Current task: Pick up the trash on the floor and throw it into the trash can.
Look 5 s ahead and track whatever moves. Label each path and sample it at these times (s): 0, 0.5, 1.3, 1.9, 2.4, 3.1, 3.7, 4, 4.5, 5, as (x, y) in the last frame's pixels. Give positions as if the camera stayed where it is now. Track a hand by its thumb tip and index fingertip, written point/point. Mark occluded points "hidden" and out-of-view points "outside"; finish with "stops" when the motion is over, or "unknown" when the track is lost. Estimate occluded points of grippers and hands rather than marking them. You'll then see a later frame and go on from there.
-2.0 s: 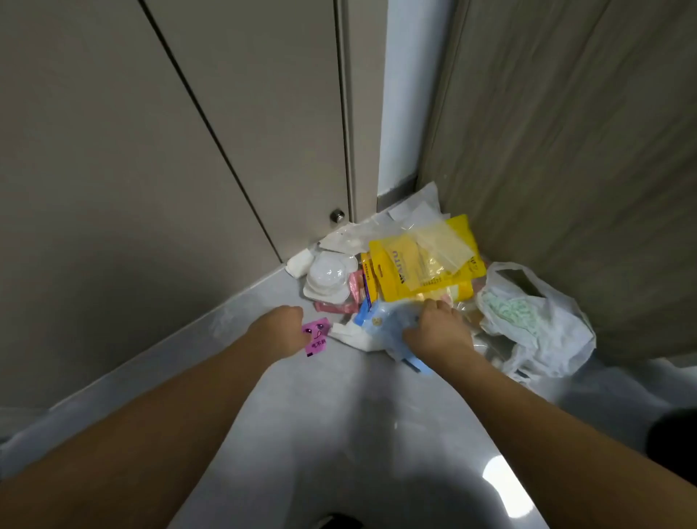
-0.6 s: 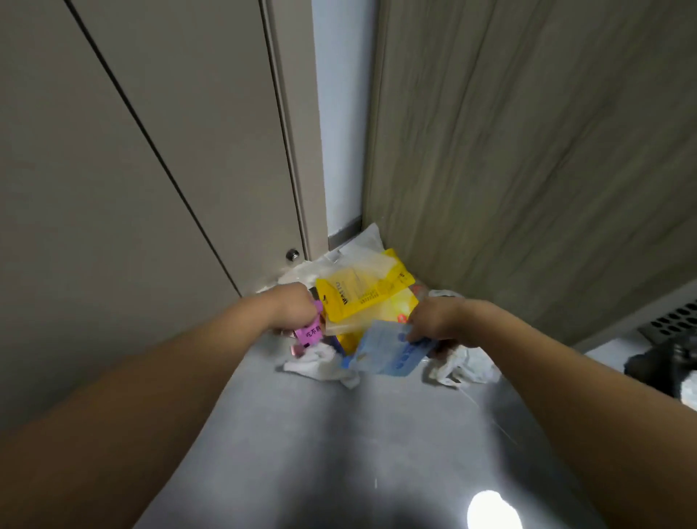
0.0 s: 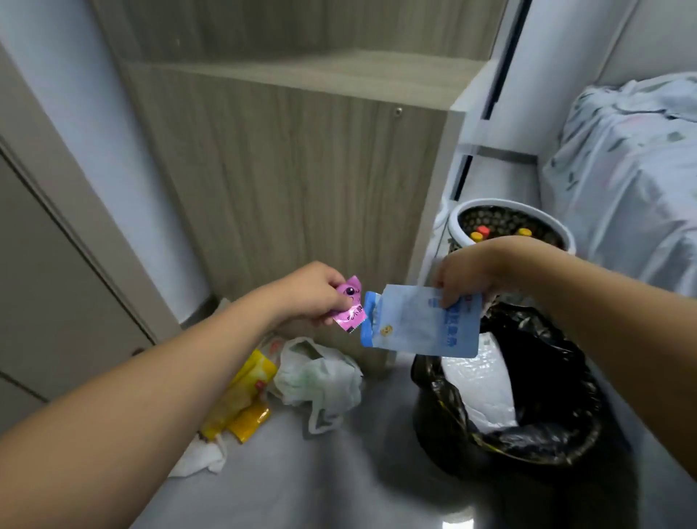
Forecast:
small magenta candy wrapper: (350, 304) (503, 338) (473, 430) hidden hidden hidden hidden hidden hidden hidden
light blue pouch: (423, 321) (525, 361) (485, 395) stops
clear zip bag: (175, 352) (175, 352) (175, 352) (175, 352) (175, 352) (188, 339) (178, 342) (183, 319) (345, 292) (500, 304)
yellow WAITU pouch: (240, 384) (240, 384) (240, 384) (240, 384) (240, 384) (221, 379) (236, 371) (282, 361) (423, 362) (524, 354)
left hand: (344, 305)/(344, 308) (477, 330)/(474, 332) (477, 357)/(476, 357) (294, 332)/(297, 334) (149, 427)/(157, 427) (197, 350)/(183, 331) (174, 330)/(162, 326) (179, 292)/(185, 284) (325, 254)/(341, 249) (464, 264)/(473, 267)
right hand: (445, 303)/(442, 304) (559, 355)/(549, 352) (523, 354)/(520, 356) (351, 353)/(349, 336) (248, 408)/(247, 389) (246, 349)/(248, 349) (258, 327)/(249, 328) (290, 304)/(285, 306) (445, 293)/(429, 299) (558, 313)/(537, 310)

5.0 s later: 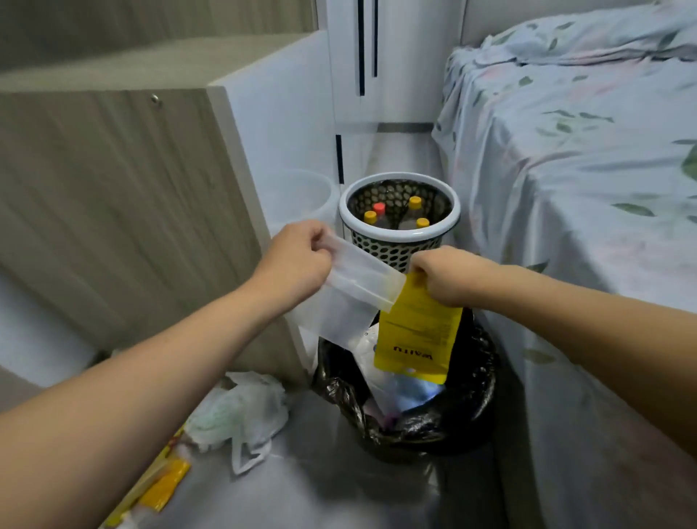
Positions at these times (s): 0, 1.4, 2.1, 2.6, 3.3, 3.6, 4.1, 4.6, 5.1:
clear zip bag: (346, 292) hidden hidden hidden (329, 417) hidden hidden hidden hidden
yellow WAITU pouch: (419, 327) (382, 357) stops
frosted plastic bag: (99, 476) (99, 476) (98, 467) (145, 423) (213, 369) (340, 341) (418, 346) (407, 354) (406, 355)
yellow snack bag with purple edge: (124, 477) (124, 477) (124, 477) (150, 436) (114, 354) (209, 311) (327, 249) (327, 220) (327, 220)
left hand: (318, 254)/(332, 254) (67, 439)/(74, 437) (10, 523)/(18, 515) (66, 462)/(68, 468) outside (119, 329)/(114, 323) (280, 260)/(287, 251) (287, 230)/(295, 224) (287, 232)/(297, 226)
right hand: (434, 279)/(418, 280) (137, 428)/(136, 413) (75, 429)/(80, 416) (132, 396)/(131, 399) (196, 331)/(196, 342) (329, 277)/(318, 298) (421, 287)/(410, 292) (412, 316)/(400, 326) (412, 317)/(401, 320)

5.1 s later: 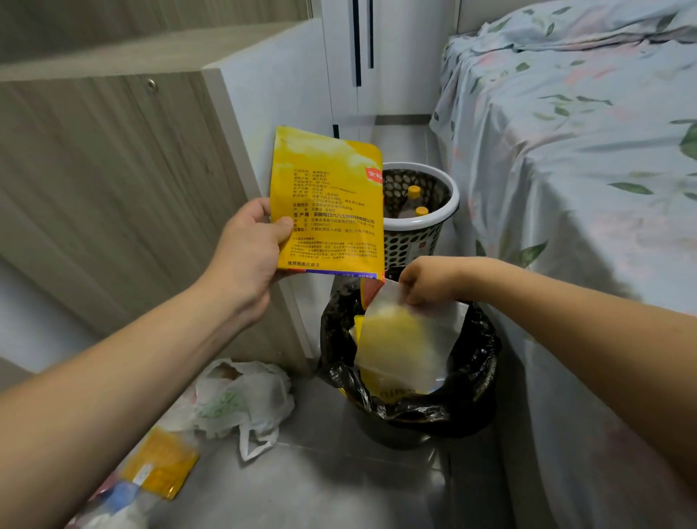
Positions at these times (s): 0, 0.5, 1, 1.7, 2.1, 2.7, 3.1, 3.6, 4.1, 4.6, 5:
frosted plastic bag: (407, 338) (402, 377) hidden hidden hidden hidden hidden hidden hidden hidden hidden
yellow snack bag with purple edge: (328, 204) (401, 300) (407, 344) (383, 357) stops
translucent plastic bag: hidden hidden hidden hidden hidden (154, 420) (151, 417) (137, 368) (182, 355) (412, 315) (448, 345)
small orange-yellow wrapper: (160, 462) (160, 462) (160, 462) (160, 462) (160, 462) (160, 462) (160, 462) (169, 458) (130, 412) (326, 311) (379, 343)
left hand: (288, 216)/(298, 209) (370, 324)/(380, 310) (363, 344)/(362, 334) (283, 335)/(284, 336) (119, 398)/(122, 403) (80, 470)/(89, 470) (65, 460)/(83, 456) (158, 445)/(150, 425) (125, 392)/(124, 387) (315, 291)/(318, 292) (378, 323)/(375, 328)
right hand: (413, 301)/(403, 305) (422, 233)/(421, 244) (421, 328)/(420, 310) (338, 317)/(331, 291) (179, 396)/(185, 373) (166, 439)/(159, 405) (159, 407)/(166, 403) (161, 357)/(171, 365) (180, 332)/(197, 335) (430, 296)/(414, 307) (424, 326)/(422, 305)

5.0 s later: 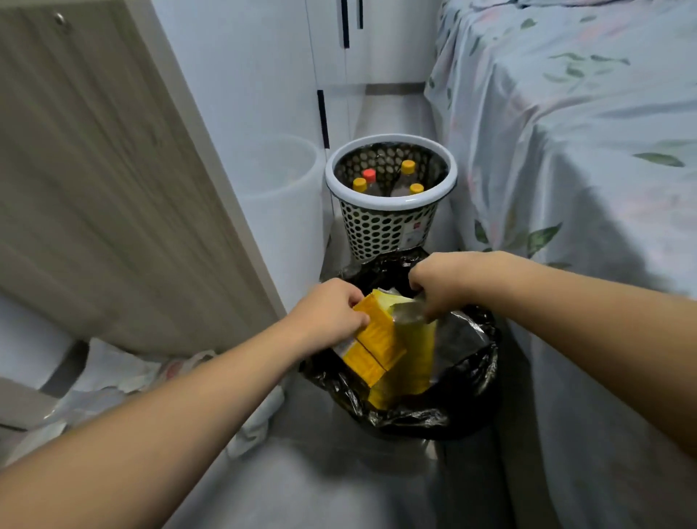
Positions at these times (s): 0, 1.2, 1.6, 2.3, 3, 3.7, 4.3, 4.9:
small orange-yellow wrapper: (371, 338) hidden hidden hidden (357, 355) (357, 355) hidden hidden
white plastic clamshell container: outside outside outside outside outside (354, 302) (372, 344) hidden
pink snack wrapper: (49, 488) (49, 488) (34, 494) (51, 449) (178, 353) (408, 325) hidden hidden
left hand: (370, 316)/(366, 322) outside outside outside outside (367, 278)/(334, 248) (355, 330)/(356, 322) (125, 376)/(132, 370)
right hand: (421, 317)/(418, 294) (60, 458)/(61, 433) (38, 494)/(19, 483) (40, 446)/(47, 453) (161, 343)/(168, 354) (423, 291)/(410, 301) (409, 292)/(418, 298) (171, 385)/(178, 377)

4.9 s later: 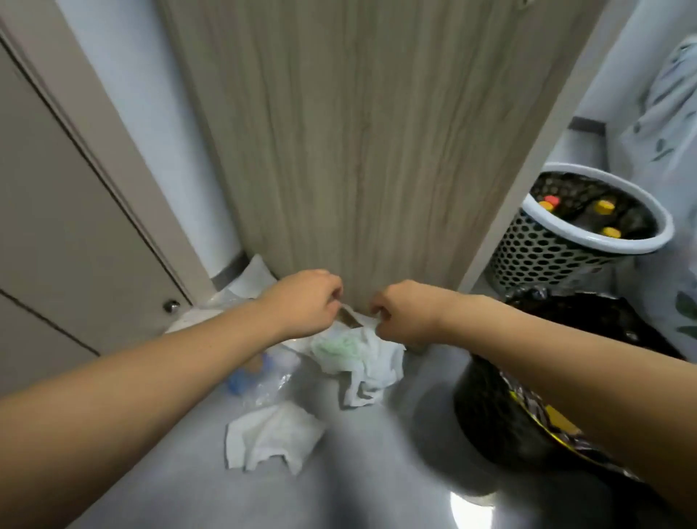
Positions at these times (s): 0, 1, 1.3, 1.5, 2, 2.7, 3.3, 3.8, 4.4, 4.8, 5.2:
large white tissue: (273, 436) (261, 414) (264, 405) (276, 385) (394, 332) (567, 387) (597, 401) stops
small folded white tissue: hidden (135, 353) (163, 381) (184, 402) (318, 318) hidden hidden hidden hidden hidden hidden
white molded tray: (194, 320) (194, 320) (194, 320) (194, 320) (194, 320) (194, 320) (194, 320) (194, 320) (194, 320) (194, 320) (188, 333)
clear plastic blister cover: hidden hidden hidden hidden hidden hidden hidden hidden hidden (165, 345) (168, 370)
left hand: (337, 299)/(337, 297) (152, 378)/(150, 357) (159, 389)/(155, 385) (186, 402)/(189, 398) (315, 314)/(318, 308) (568, 390)/(566, 388) (480, 296)/(471, 287) (239, 299)/(239, 290) (188, 341)/(184, 315) (144, 347)/(155, 349) (130, 383)/(144, 379)
right hand: (381, 324)/(378, 319) (238, 390)/(234, 385) (238, 370)/(230, 372) (257, 353)/(244, 363) (388, 306)/(367, 311) (603, 404)/(587, 387) (514, 308)/(498, 284) (302, 319)/(301, 306) (232, 327)/(230, 308) (226, 329)/(223, 305) (208, 327)/(221, 322)

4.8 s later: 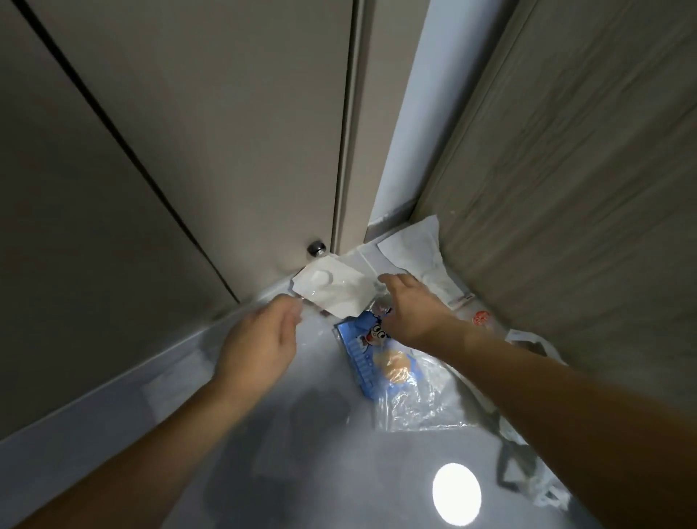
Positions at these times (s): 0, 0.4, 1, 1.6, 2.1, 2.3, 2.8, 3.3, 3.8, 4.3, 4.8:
white molded tray: (333, 286) (324, 290) (565, 383) hidden outside outside outside outside hidden hidden hidden
clear plastic blister cover: (314, 314) (305, 345) (468, 364) hidden outside outside outside outside hidden hidden hidden
left hand: (290, 309)/(298, 311) (259, 343)/(276, 346) (430, 318)/(435, 335) unknown
right hand: (384, 314)/(381, 274) (352, 293)/(363, 289) (604, 340)/(589, 336) outside outside outside outside outside (606, 431)/(588, 389) (464, 364)/(458, 338) (427, 276)/(435, 268)

